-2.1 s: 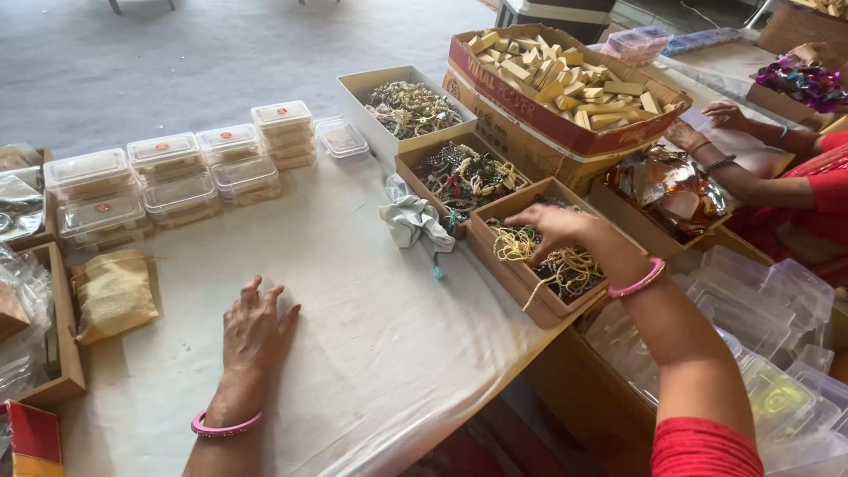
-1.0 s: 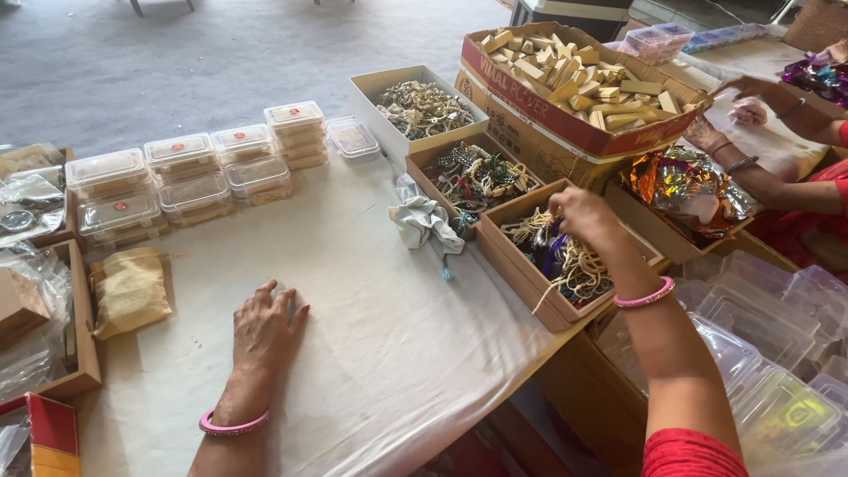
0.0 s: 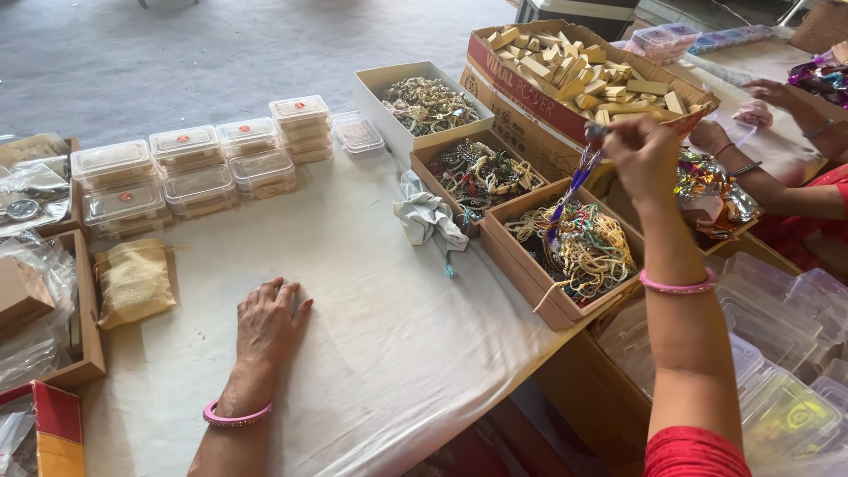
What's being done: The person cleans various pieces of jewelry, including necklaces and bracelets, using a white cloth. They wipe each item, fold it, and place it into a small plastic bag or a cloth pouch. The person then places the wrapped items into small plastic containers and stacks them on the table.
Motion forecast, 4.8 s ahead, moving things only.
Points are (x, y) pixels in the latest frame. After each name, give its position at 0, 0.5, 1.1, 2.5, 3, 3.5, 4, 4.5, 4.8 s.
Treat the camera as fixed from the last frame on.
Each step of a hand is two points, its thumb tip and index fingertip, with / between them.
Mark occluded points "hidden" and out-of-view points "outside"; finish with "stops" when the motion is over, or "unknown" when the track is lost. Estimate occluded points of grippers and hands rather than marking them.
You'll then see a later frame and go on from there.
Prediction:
blue beaded necklace: (572, 189) (524, 177) (318, 320) (247, 292) (264, 287) (289, 266) (280, 275) (263, 283) (294, 265)
white cloth: (428, 216) (428, 216) (404, 196) (330, 273) (312, 251) (377, 239) (365, 248) (331, 263) (385, 239)
left hand: (310, 302)/(293, 284) (312, 295)/(302, 284) (292, 272)/(281, 269) (209, 276)/(201, 267) (247, 279)/(234, 274) (252, 284)/(235, 282) (254, 291)/(252, 283) stops
right hand: (608, 141)/(607, 135) (539, 103)/(534, 91) (388, 213)/(391, 190) (272, 296)/(259, 278) (281, 274)/(266, 260) (349, 233)/(343, 227) (323, 248)/(312, 235) (286, 279)/(265, 272) (347, 226)/(340, 216)

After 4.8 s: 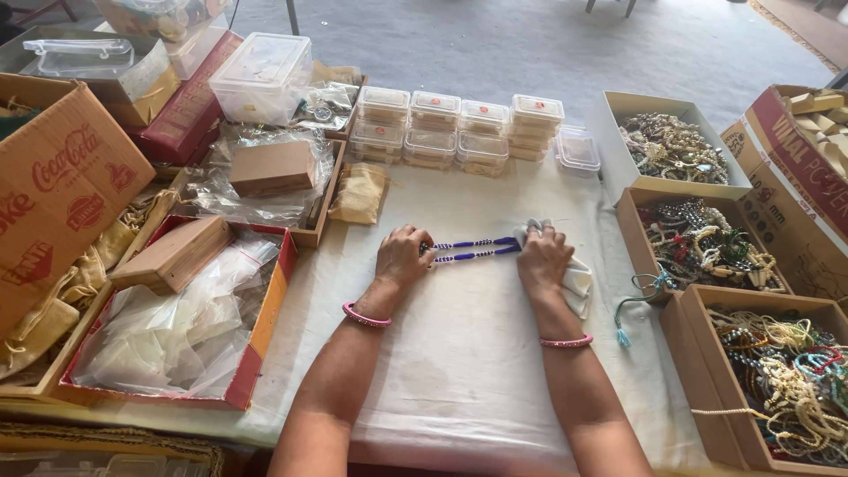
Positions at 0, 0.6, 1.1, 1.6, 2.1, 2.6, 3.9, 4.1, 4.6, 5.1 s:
blue beaded necklace: (469, 249) (464, 253) (450, 246) (443, 256) (454, 249) (465, 241) (463, 250) (463, 250) (453, 236) (468, 252)
white cloth: (563, 268) (558, 266) (542, 261) (514, 254) (501, 257) (585, 254) stops
left hand: (433, 253)/(430, 245) (431, 256)/(426, 244) (405, 236)/(413, 240) (428, 245)/(418, 249) (436, 256)/(436, 243) (420, 241)/(418, 220) (470, 235)/(471, 246) (468, 235)/(465, 247) (456, 219)/(465, 220) (462, 233)/(461, 252)
right hand: (530, 239)/(528, 227) (530, 243)/(531, 232) (497, 249)/(499, 243) (472, 250)/(469, 236) (466, 260)/(455, 241) (506, 247)/(509, 223) (482, 240)/(482, 232) (475, 242)/(482, 238) (463, 256)/(464, 249) (482, 236)/(484, 236)

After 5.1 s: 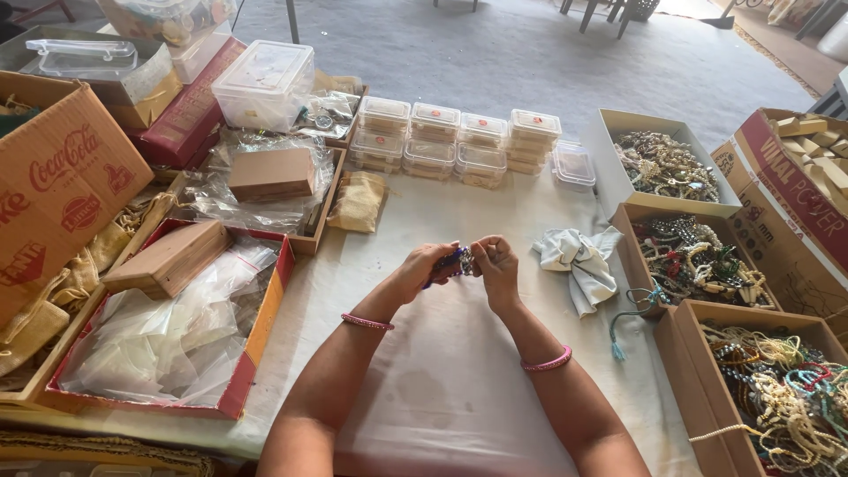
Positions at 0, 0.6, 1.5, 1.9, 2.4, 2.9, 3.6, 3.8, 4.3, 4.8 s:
blue beaded necklace: (460, 261) (458, 265) (451, 252) (453, 249) (442, 254) (444, 260) (442, 267) (442, 267) (460, 257) (475, 255)
small clear plastic bag: hidden hidden hidden hidden hidden hidden hidden (229, 270) (388, 256) (424, 274)
left hand: (453, 242)/(453, 261) (458, 243)/(461, 261) (450, 260)/(454, 256) (451, 257)/(458, 249) (436, 252)/(438, 246) (436, 259)/(422, 245) (218, 269)/(211, 266) (215, 243)/(208, 242) (414, 259)/(409, 255) (432, 257)/(437, 260)
right hand: (473, 245)/(476, 245) (470, 249)/(470, 251) (459, 256)/(463, 248) (466, 260)/(456, 240) (444, 272)/(450, 233) (437, 270)/(439, 239) (438, 274)/(439, 250) (438, 273)/(437, 250) (454, 261)/(460, 238) (468, 257)/(476, 236)

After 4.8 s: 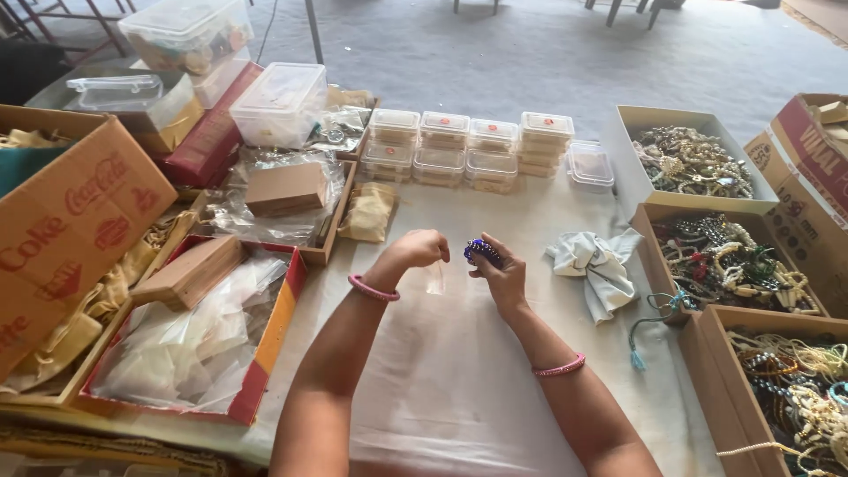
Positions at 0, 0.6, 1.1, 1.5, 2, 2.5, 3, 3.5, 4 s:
blue beaded necklace: (481, 252) (479, 252) (457, 272) (457, 265) (447, 281) (443, 276) (441, 263) (451, 292) (461, 278)
small clear plastic bag: (433, 272) (417, 251) (430, 251) (427, 244) (421, 249) (427, 244) (439, 255) (452, 279) (463, 269)
left hand: (441, 255)/(446, 258) (438, 272)/(444, 260) (438, 262)/(434, 250) (435, 266)/(441, 260) (441, 272)/(452, 250) (432, 272)/(448, 250) (432, 263)/(450, 248) (457, 258)/(461, 221) (459, 261)/(460, 252)
right hand: (474, 254)/(482, 233) (472, 253)/(480, 233) (451, 281)/(445, 257) (454, 272)/(452, 246) (455, 275)/(442, 265) (444, 291)/(446, 279) (435, 292)/(437, 270) (469, 266)/(475, 258) (469, 263)/(465, 255)

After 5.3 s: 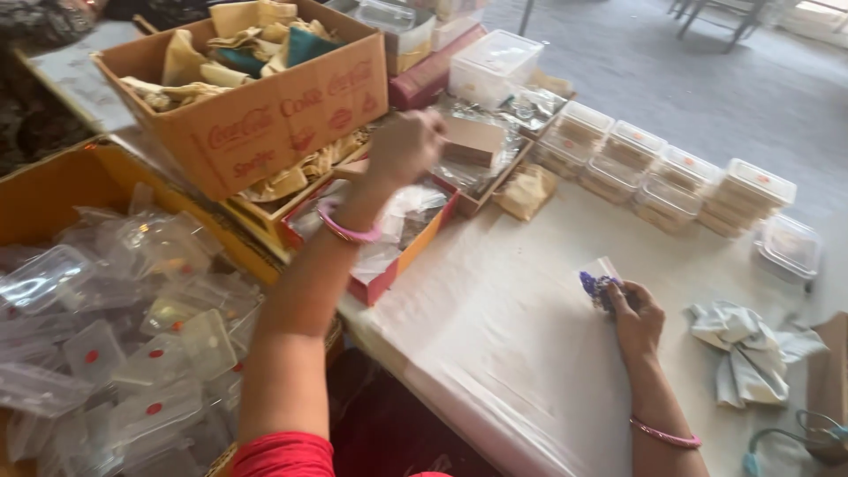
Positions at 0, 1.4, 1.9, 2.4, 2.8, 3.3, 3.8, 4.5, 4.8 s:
blue beaded necklace: (599, 290) (603, 294) (623, 290) (627, 295) (611, 298) (604, 327) (589, 328) hidden hidden
small clear plastic bag: (602, 282) (604, 287) (624, 281) (627, 285) (614, 289) (604, 320) (590, 327) hidden hidden
beige cloth drawstring pouch: hidden hidden (583, 308) (566, 273) (566, 269) (562, 267) (570, 268) (604, 277) (613, 278)
left hand: (445, 137)/(442, 133) (351, 144)/(337, 156) (586, 256)/(589, 251) (587, 324)/(579, 310) (585, 322)/(578, 311) (587, 305)/(577, 300) (596, 304)/(590, 296) (587, 306)/(595, 296) (585, 296)/(591, 287)
right hand: (612, 285)/(617, 282) (618, 290)/(625, 289) (631, 284)/(633, 285) (644, 292)/(648, 285) (626, 292)/(635, 291) (618, 320)/(622, 317) (595, 310)/(603, 312) (605, 309)/(618, 299) (582, 321)/(606, 291)

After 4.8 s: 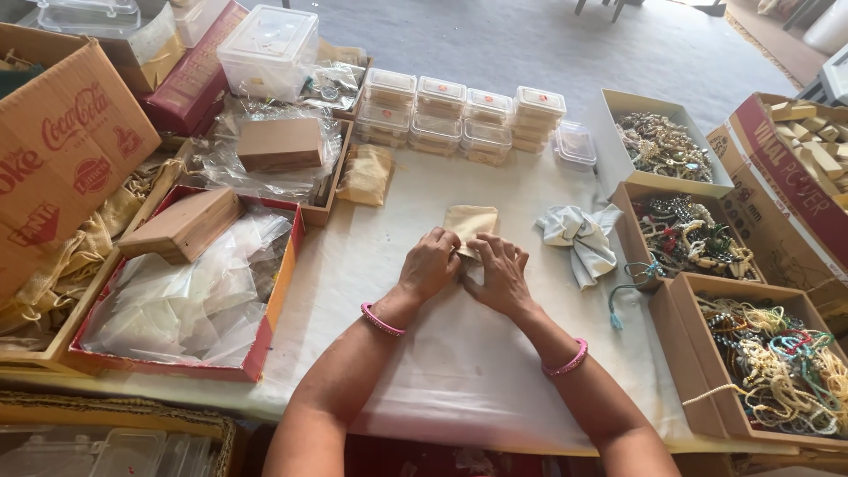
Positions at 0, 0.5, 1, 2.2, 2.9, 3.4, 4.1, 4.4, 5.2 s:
beige cloth drawstring pouch: (470, 228) (461, 225) (454, 219) (460, 249) (464, 255) (461, 248) (464, 242) (465, 250) (462, 273)
left hand: (455, 255)/(456, 244) (449, 254)/(454, 242) (461, 257)/(458, 245) (445, 272)/(448, 260) (447, 267)/(447, 262) (451, 278)/(447, 275) (458, 258)/(466, 250) (452, 271)/(451, 265) (449, 270)/(444, 255)
right hand: (463, 279)/(470, 243) (472, 239)/(473, 226) (466, 236)/(475, 216) (480, 281)/(475, 262) (499, 277)/(498, 270) (490, 299)/(469, 281) (482, 269)/(473, 255) (481, 281)/(472, 273) (471, 277)/(476, 262)

